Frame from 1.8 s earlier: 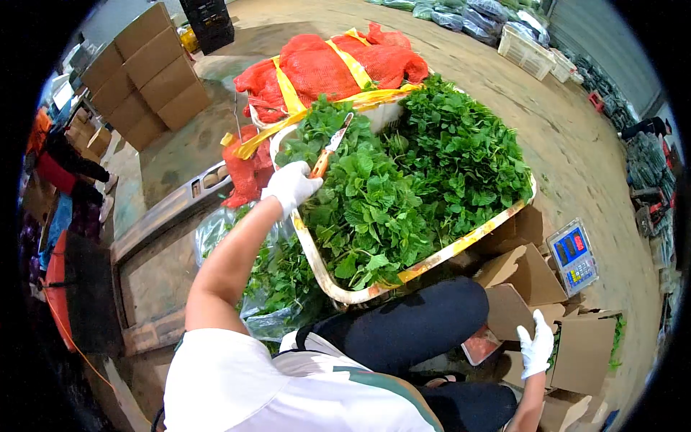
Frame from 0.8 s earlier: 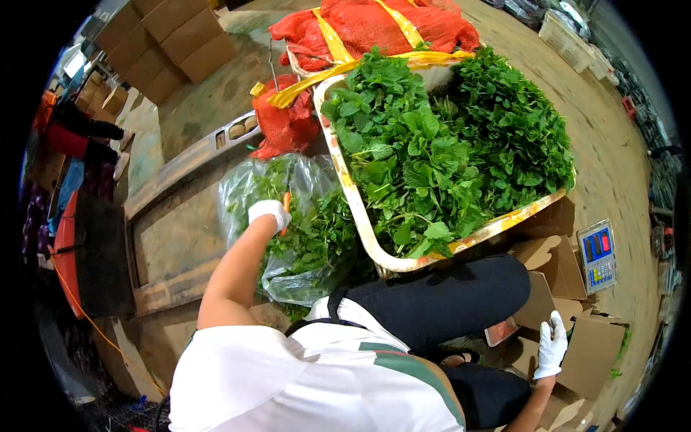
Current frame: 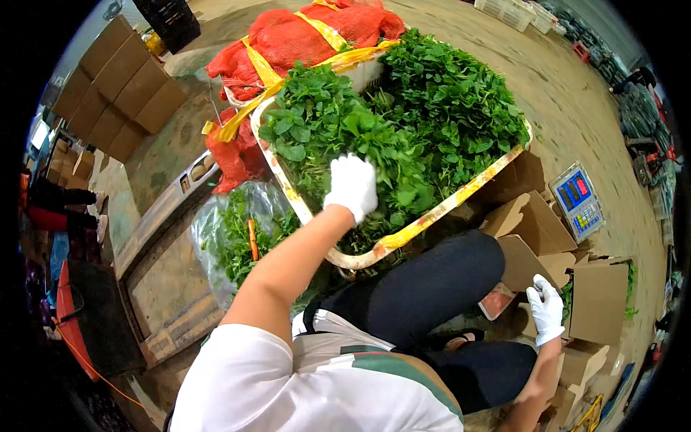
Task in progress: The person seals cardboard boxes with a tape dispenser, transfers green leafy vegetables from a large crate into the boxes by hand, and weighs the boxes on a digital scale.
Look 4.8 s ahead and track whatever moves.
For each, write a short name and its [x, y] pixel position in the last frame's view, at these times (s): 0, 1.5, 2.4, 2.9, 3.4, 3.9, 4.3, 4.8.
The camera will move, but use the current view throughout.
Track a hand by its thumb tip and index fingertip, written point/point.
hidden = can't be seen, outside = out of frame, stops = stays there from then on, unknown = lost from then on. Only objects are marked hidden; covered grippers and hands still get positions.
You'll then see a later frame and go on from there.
bunch of leafy greens: [378, 151] [393, 165] [408, 169] [410, 156] [430, 168] [428, 135] [605, 172] [545, 230]
left hand: [362, 189]/[360, 174] [379, 206]/[371, 165] [378, 219]/[377, 193] [386, 206]/[380, 168] [331, 184]/[366, 221] [395, 134]/[391, 133] [588, 208]/[566, 196] [518, 262]/[509, 258]
right hand: [532, 291]/[540, 278] [386, 179]/[368, 175] [405, 188]/[384, 187] [416, 185]/[398, 176] [442, 192]/[425, 178] [475, 176]/[461, 159] [603, 212]/[596, 197] [547, 238]/[541, 237]

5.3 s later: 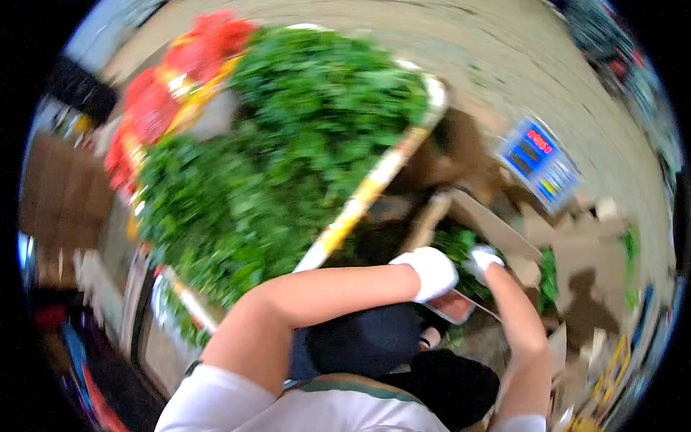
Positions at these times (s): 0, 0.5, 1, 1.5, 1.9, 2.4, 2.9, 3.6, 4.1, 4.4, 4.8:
bunch of leafy greens: [456, 254] [481, 270] stops
bunch of leafy greens: hidden [241, 257] [265, 245] [204, 206] [243, 224] [265, 217] [275, 220] [290, 216] [284, 217] [289, 212] [227, 209]
bunch of leafy greens: hidden hidden hidden hidden [149, 198] [149, 198] [187, 177] [172, 195] [188, 187] [150, 216] [179, 216]
left hand: [446, 295]/[445, 293] [203, 216]/[207, 208] [268, 268]/[251, 224] [211, 227]/[223, 209] [248, 265]/[249, 253] [180, 217]/[139, 192] [196, 193]/[189, 189] [190, 221]/[186, 190] [207, 226]/[207, 216] [158, 230]/[172, 216] [214, 244]/[219, 229]
right hand: [479, 278]/[485, 271] [523, 267]/[520, 235] [453, 281]/[457, 254] [250, 302]/[256, 273] [226, 258]/[236, 240] [267, 231]/[263, 231] [269, 237]/[269, 228] [268, 231]/[274, 226] [268, 237]/[277, 228] [272, 231]/[278, 225] [229, 258]/[244, 235]

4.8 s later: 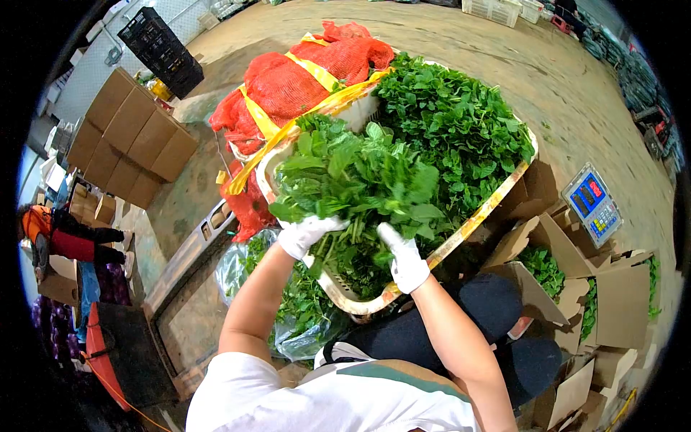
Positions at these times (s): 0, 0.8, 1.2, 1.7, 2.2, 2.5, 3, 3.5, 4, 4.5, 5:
bunch of leafy greens: [373, 189] [440, 176] [488, 165] [607, 260] [538, 267] [537, 269] [544, 268] stops
bunch of leafy greens: hidden hidden hidden hidden hidden hidden [354, 185] [347, 171] [355, 184] [324, 159] [343, 182]
left hand: [341, 222]/[342, 211] [368, 207]/[358, 142] [323, 214]/[317, 188] [321, 200]/[320, 179] [334, 197]/[335, 174] [330, 197]/[330, 175] [341, 223]/[325, 205] [332, 205]/[322, 180] [354, 240]/[334, 189] [302, 199]/[301, 196] [328, 216]/[336, 215]
right hand: [376, 228]/[381, 215] [448, 203]/[419, 191] [501, 194]/[482, 179] [609, 288]/[604, 277] [543, 285]/[544, 284] [544, 286]/[548, 284] [543, 234]/[548, 216] [500, 244]/[504, 226] [479, 249]/[482, 229] [441, 263]/[442, 244] [381, 211]/[386, 202]

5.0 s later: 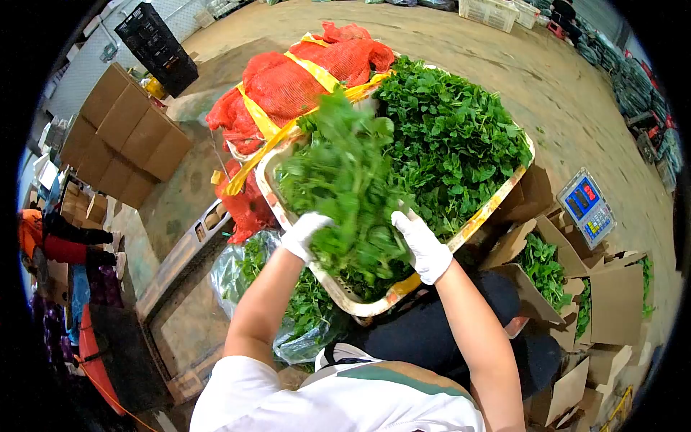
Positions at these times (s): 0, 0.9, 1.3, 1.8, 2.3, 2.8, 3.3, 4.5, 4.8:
bunch of leafy greens: [348, 184] [420, 198] [447, 189] [432, 199] [584, 227] [541, 251] [551, 268] [557, 281] [541, 281]
left hand: [331, 218]/[338, 217] [371, 206]/[380, 195] [319, 206]/[319, 206] [378, 227]/[394, 215] [570, 249]/[580, 242] [548, 279]/[538, 277] [552, 255]/[547, 255] [570, 264]/[568, 258] [546, 265]/[544, 262]
right hand: [388, 213]/[391, 204] [428, 220]/[416, 209] [462, 215]/[443, 205] [438, 219]/[419, 212] [586, 249]/[584, 228] [553, 271]/[556, 243] [556, 289]/[569, 268] [585, 295]/[594, 278] [543, 301]/[550, 290]

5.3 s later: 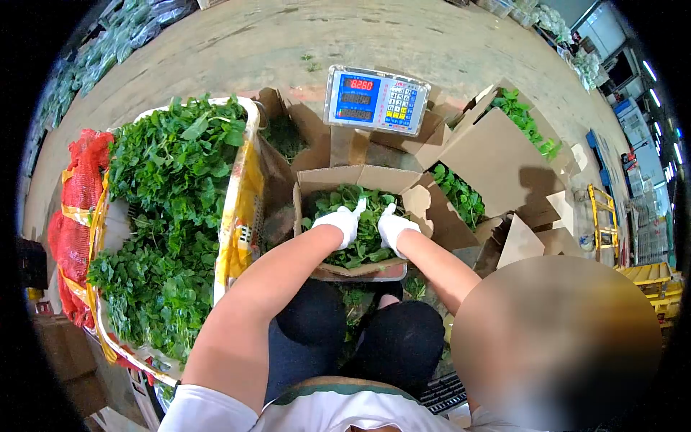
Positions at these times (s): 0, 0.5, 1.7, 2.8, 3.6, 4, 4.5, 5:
bunch of leafy greens: hidden hidden [136, 285] [131, 317] [174, 244] [181, 248] [179, 241] [245, 203]
left hand: [339, 235]/[362, 202] [283, 234]/[284, 185] [135, 322]/[116, 314] [142, 346]/[154, 331] [165, 294]/[171, 282] [178, 300]/[178, 285] [187, 301]/[183, 279] [150, 296]/[152, 285]
right hand: [402, 251]/[407, 234] [408, 219]/[412, 208] [338, 258]/[336, 233] [157, 352]/[157, 309] [195, 263]/[194, 258] [195, 295]/[191, 282] [201, 281]/[192, 260] [227, 244]/[220, 204]

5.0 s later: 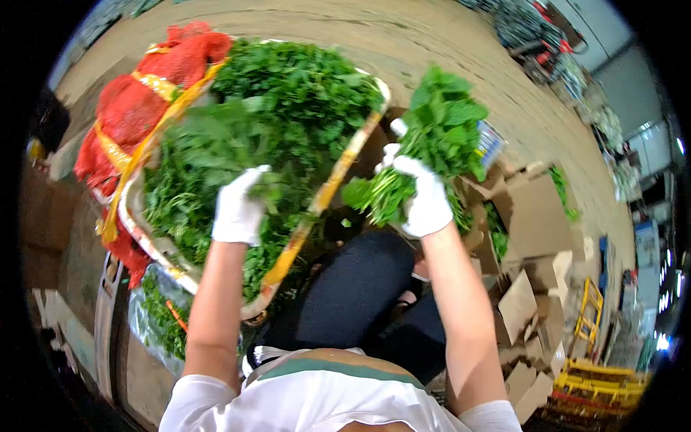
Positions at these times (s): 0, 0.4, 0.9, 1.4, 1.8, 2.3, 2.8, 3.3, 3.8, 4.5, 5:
bunch of leafy greens: [430, 146] [433, 203] [437, 205] [437, 205] [437, 205] [436, 200] [448, 195] [437, 203] [434, 206] stops
handful of leafy greens: [221, 146] [183, 173] [143, 162] [183, 185] stops
small sprig of greens: hidden hidden hidden hidden hidden hidden hidden [500, 183] [467, 169] [475, 151] [291, 123]
left hand: [259, 177]/[264, 169] [211, 195]/[213, 189] [178, 194]/[170, 182] [172, 237]/[157, 216] [319, 174]/[323, 164] [419, 228]/[434, 224] [437, 229]/[436, 226] [441, 208]/[432, 205] [436, 210]/[429, 202] [447, 211]/[440, 156] [263, 178]/[262, 139]
right hand: [401, 164]/[397, 138] [453, 220]/[460, 184] [486, 205]/[492, 183] [472, 217]/[484, 196] [459, 220]/[469, 193] [453, 214]/[457, 201] [467, 205]/[469, 195] [487, 191]/[485, 187] [468, 192]/[470, 185] [470, 170]/[467, 156] [284, 177]/[280, 154]

